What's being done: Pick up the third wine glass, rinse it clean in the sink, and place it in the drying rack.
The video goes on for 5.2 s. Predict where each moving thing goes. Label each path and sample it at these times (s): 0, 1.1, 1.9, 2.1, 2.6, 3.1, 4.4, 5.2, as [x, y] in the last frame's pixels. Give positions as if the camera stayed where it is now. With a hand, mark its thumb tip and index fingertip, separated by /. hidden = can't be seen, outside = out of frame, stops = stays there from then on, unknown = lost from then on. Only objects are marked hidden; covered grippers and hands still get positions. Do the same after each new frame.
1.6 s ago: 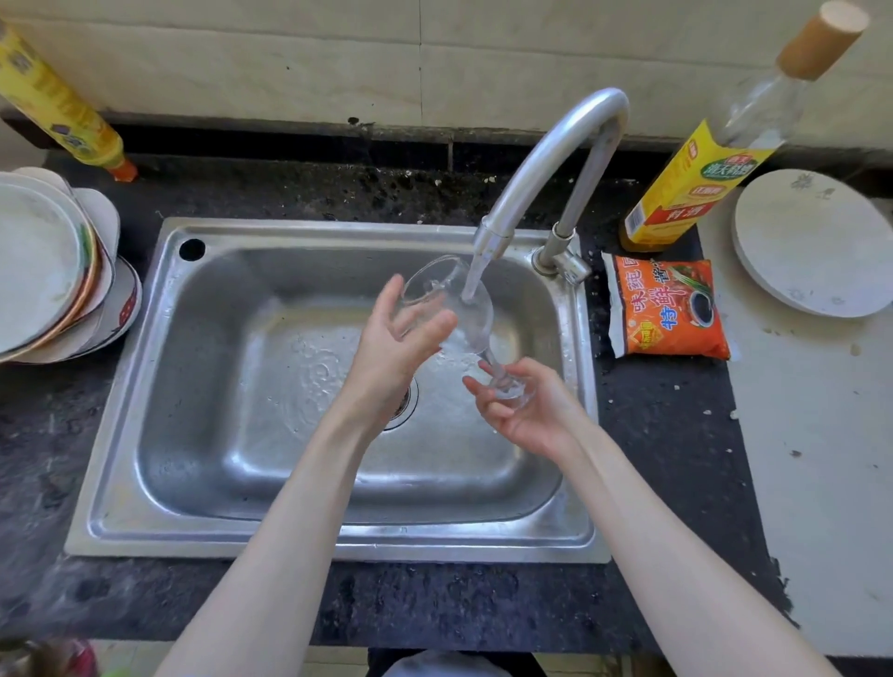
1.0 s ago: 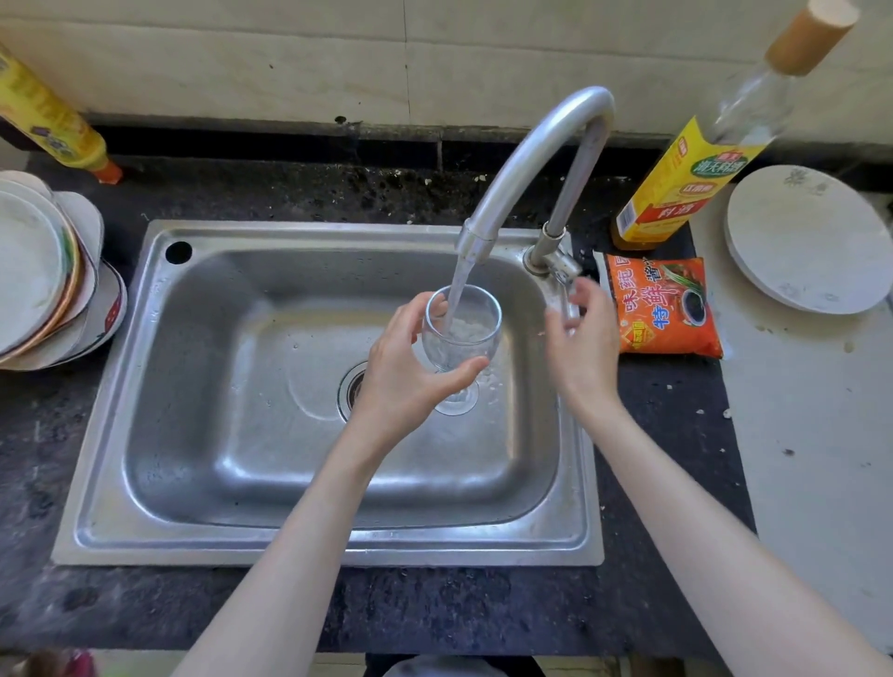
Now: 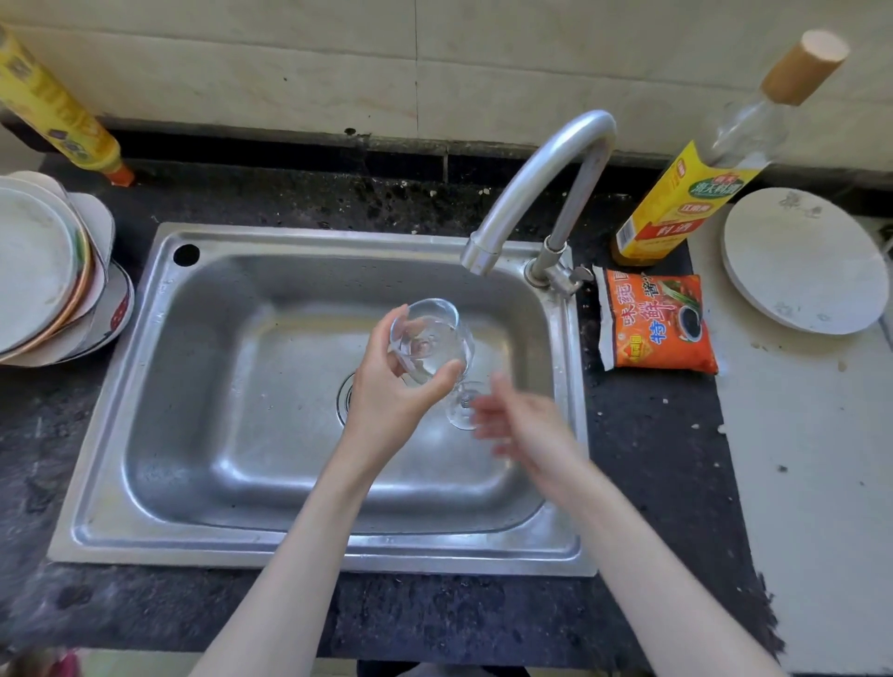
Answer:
clear stemmed wine glass: [440, 356] [471, 412] outside hidden hidden hidden hidden hidden
left hand: [463, 366]/[415, 306] [465, 451]/[432, 382] outside unknown
right hand: [494, 371]/[473, 408] [469, 389]/[475, 374] outside unknown

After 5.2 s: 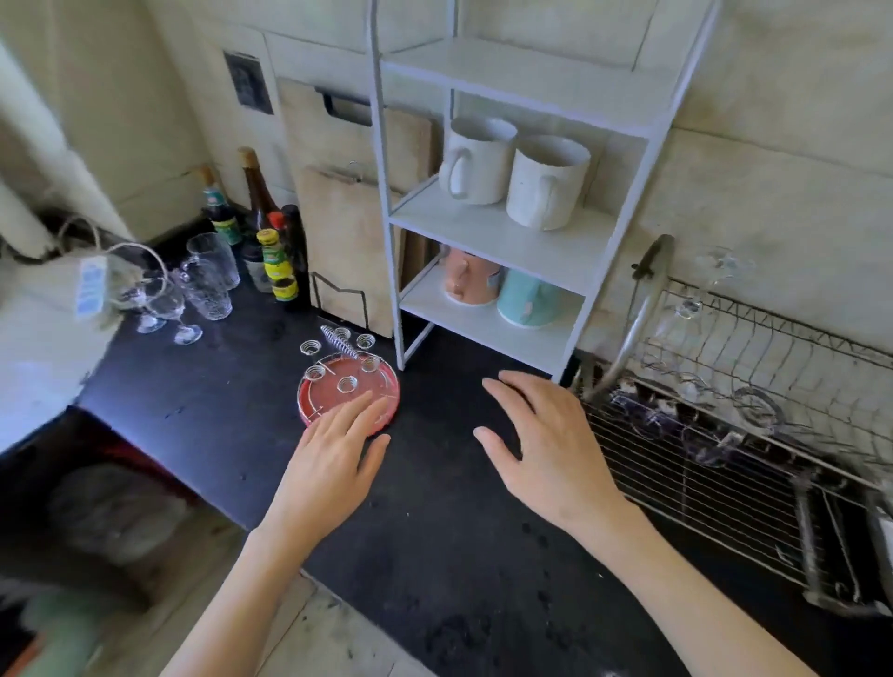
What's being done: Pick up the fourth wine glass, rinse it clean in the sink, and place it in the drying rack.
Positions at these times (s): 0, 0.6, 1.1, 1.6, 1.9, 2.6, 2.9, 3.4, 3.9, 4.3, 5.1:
clear stemmed wine glass: [169, 304] [169, 304] [169, 304] [169, 304] [163, 305] outside outside outside outside outside outside
left hand: [384, 438]/[383, 408] outside outside [13, 330]/[36, 333] outside/[2, 335] outside outside outside outside outside outside
right hand: [481, 425]/[490, 390] [40, 413]/[83, 386] [118, 336]/[135, 317] [142, 306]/[160, 272] [150, 306]/[155, 280] outside outside outside outside outside outside

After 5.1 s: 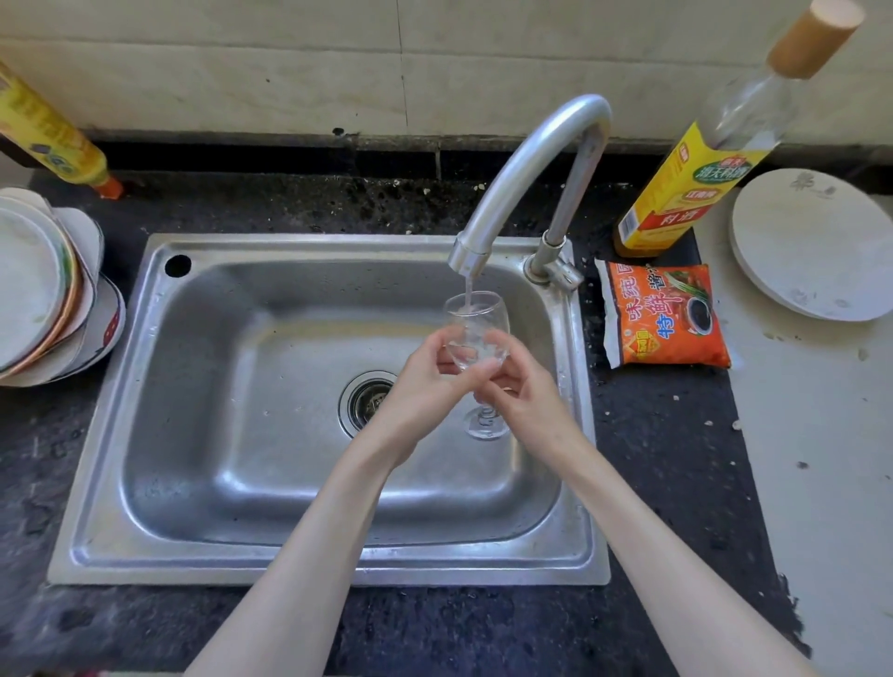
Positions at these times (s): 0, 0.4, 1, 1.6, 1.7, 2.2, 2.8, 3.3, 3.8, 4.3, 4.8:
clear stemmed wine glass: [479, 352] [478, 346] [483, 344] [480, 336] [467, 346] [469, 328] [482, 328] [449, 317] [393, 324] [481, 332] [481, 336]
left hand: [495, 356]/[476, 326] [480, 293]/[471, 304] [483, 333]/[444, 347] [466, 326]/[449, 339] [474, 323]/[450, 355] [459, 341]/[442, 343] [462, 343]/[446, 331] [440, 314]/[417, 323] [364, 297]/[364, 336] [502, 350]/[472, 286] [512, 362]/[494, 296]
right hand: [465, 374]/[475, 330] [488, 370]/[462, 382] [491, 358]/[468, 393] [474, 355]/[468, 358] [465, 368]/[467, 319] [466, 356]/[474, 325] [496, 303]/[474, 346] [509, 289]/[488, 313] [452, 292]/[448, 296] [488, 355]/[474, 352] [558, 301]/[570, 294]

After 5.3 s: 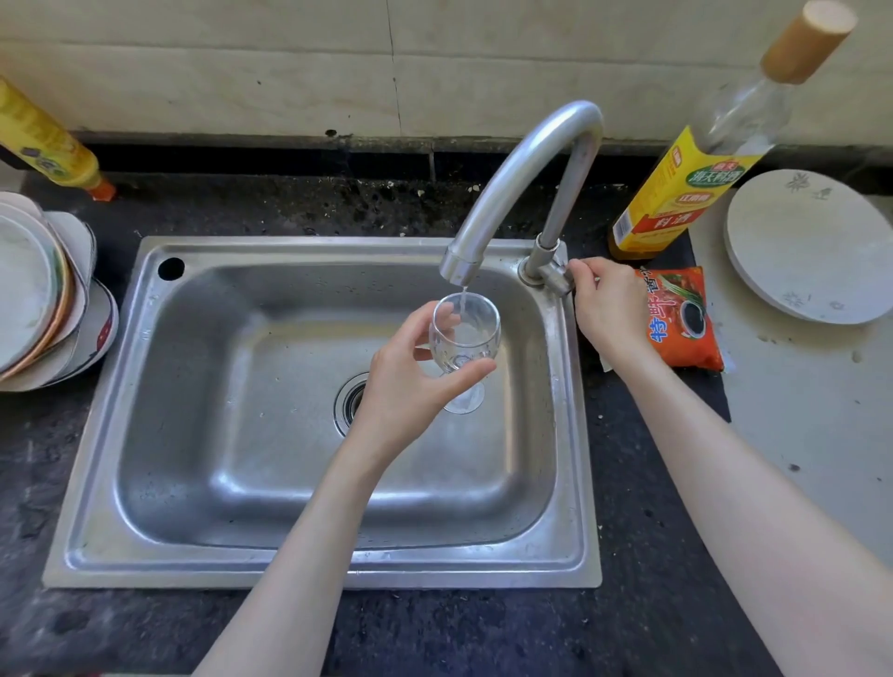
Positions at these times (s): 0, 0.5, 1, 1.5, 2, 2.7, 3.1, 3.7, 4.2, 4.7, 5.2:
clear stemmed wine glass: [463, 345] [424, 388] [452, 417] [512, 455] outside hidden hidden hidden hidden hidden hidden
left hand: [493, 363]/[473, 305] [446, 406]/[414, 365] [437, 465]/[405, 403] [387, 522]/[376, 399] outside unknown
right hand: [578, 255]/[569, 271] [456, 420]/[429, 454] [492, 388]/[487, 395] [515, 453]/[516, 433] outside unknown

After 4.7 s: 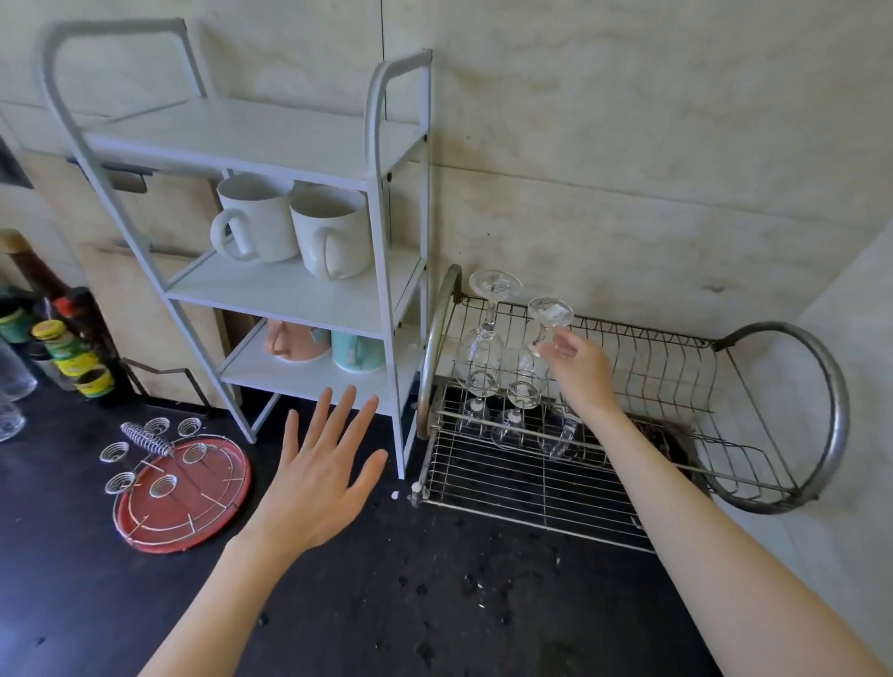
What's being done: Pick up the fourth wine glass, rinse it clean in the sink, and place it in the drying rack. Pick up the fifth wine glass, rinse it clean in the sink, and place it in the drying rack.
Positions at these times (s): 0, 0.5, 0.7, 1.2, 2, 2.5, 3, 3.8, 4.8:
left hand: [382, 452]/[370, 386] [179, 492]/[165, 406] outside outside outside outside outside unknown
right hand: [536, 341]/[550, 328] [286, 469]/[307, 382] [4, 551]/[40, 426] outside outside outside outside outside outside

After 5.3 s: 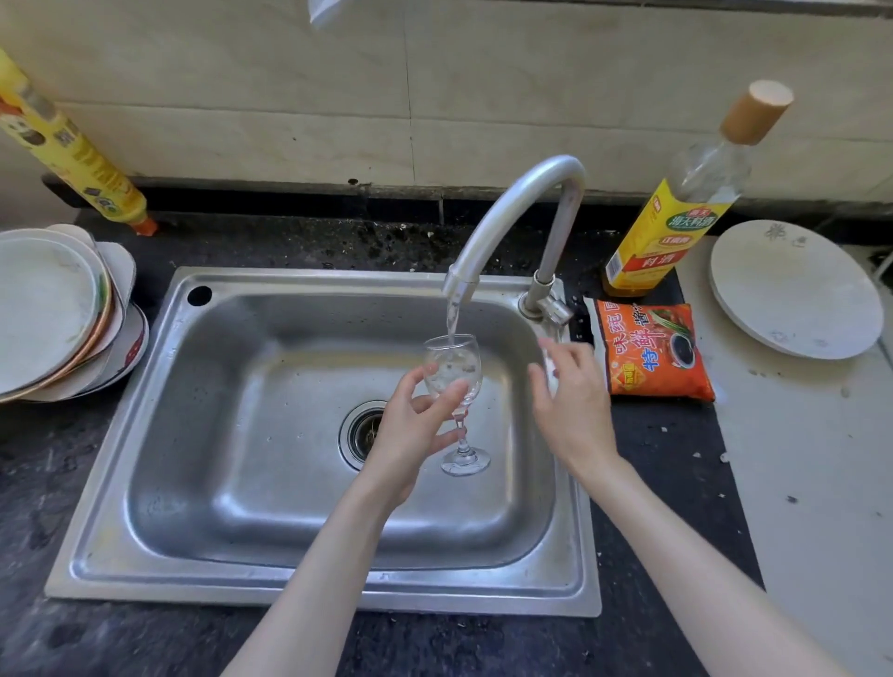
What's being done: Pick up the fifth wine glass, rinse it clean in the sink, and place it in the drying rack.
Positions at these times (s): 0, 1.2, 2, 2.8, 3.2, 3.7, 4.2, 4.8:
clear stemmed wine glass: [456, 388] [443, 372] [453, 359] [457, 368] [444, 352] [446, 354] [396, 386] [433, 385]
left hand: [465, 380]/[451, 363] [442, 319]/[458, 341] [468, 376]/[437, 327] [448, 414]/[462, 396] [433, 376]/[446, 370] [439, 383]/[439, 386] [369, 393]/[379, 410] [455, 401]/[443, 368]
right hand: [532, 362]/[536, 336] [455, 391]/[442, 413] [477, 382]/[459, 404] [529, 301]/[515, 325] [519, 301]/[504, 317] [497, 332]/[494, 333] [431, 359]/[442, 333] [461, 399]/[447, 390]

